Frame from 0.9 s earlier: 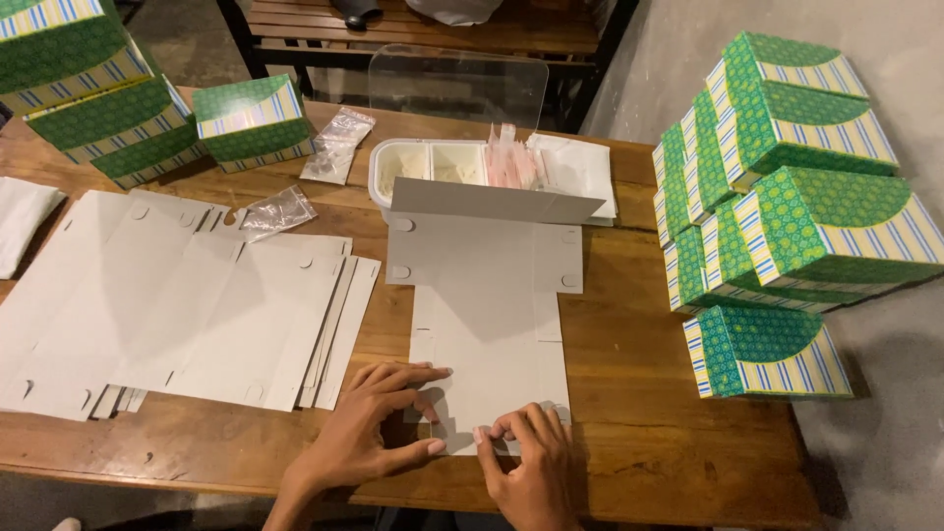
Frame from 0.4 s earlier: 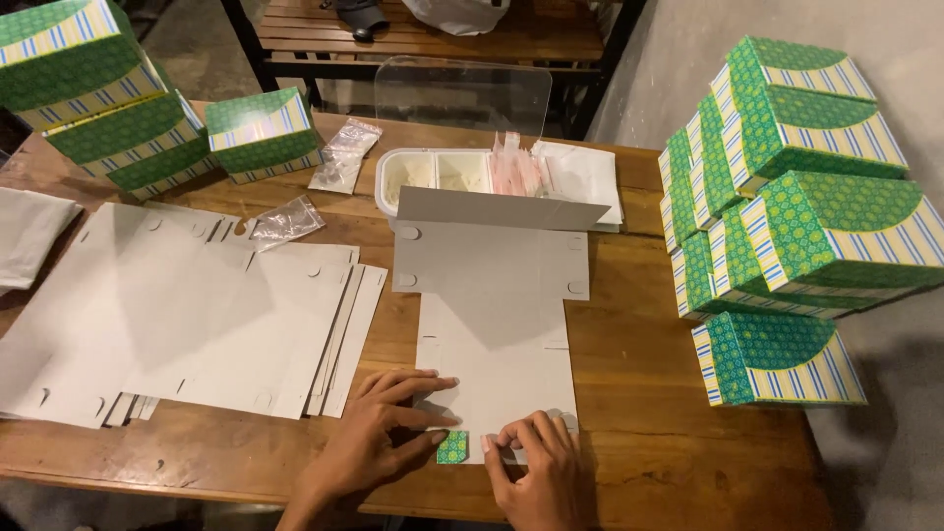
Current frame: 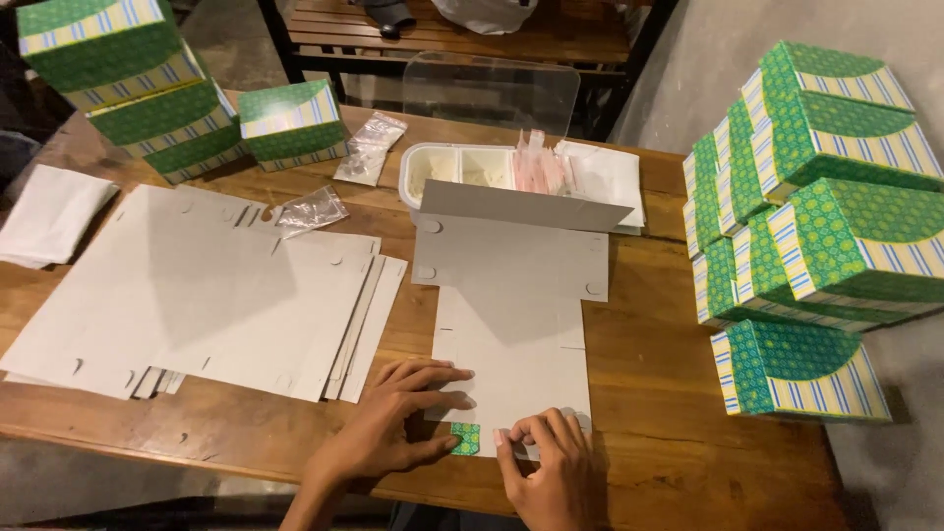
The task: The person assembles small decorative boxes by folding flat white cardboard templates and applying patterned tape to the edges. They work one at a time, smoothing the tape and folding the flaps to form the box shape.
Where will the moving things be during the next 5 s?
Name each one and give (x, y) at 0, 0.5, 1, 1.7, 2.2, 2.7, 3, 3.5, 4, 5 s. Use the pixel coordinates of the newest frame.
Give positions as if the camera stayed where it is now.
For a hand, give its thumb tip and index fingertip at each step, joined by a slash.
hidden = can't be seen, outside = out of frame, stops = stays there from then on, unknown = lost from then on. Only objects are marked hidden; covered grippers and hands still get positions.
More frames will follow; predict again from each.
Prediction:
left hand: (458, 439)/(473, 410) (458, 435)/(470, 411) (458, 450)/(472, 417) (441, 447)/(454, 432) (460, 420)/(445, 416) (473, 427)/(493, 396) (552, 477)/(536, 409) (569, 496)/(551, 413) stops
right hand: (500, 434)/(515, 446) (502, 436)/(517, 449) (503, 438)/(514, 447) (581, 462)/(568, 453) (577, 430)/(582, 431) (563, 415)/(574, 413) (566, 413)/(572, 405) (581, 426)/(575, 398) (565, 424)/(562, 399) (563, 410)/(577, 360)

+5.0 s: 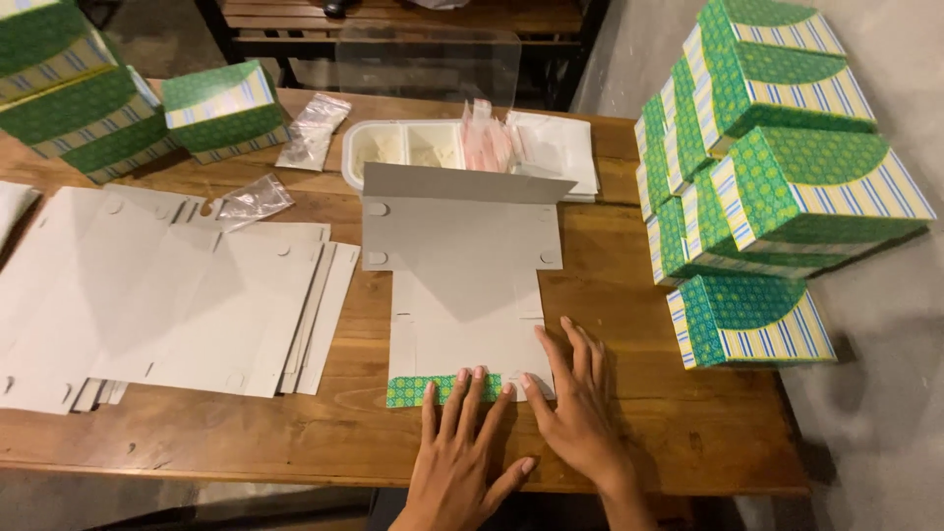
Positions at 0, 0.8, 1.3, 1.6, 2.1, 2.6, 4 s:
left hand: (536, 462)/(510, 385) (531, 456)/(512, 381) (535, 457)/(512, 381) (535, 454)/(516, 381) (537, 459)/(515, 382) (532, 455)/(516, 383) (431, 420)/(440, 371)
right hand: (525, 379)/(536, 330) (514, 430)/(523, 374) (515, 420)/(519, 369) (520, 434)/(525, 384) (515, 411)/(521, 361) (518, 435)/(521, 382) (441, 437)/(448, 371)

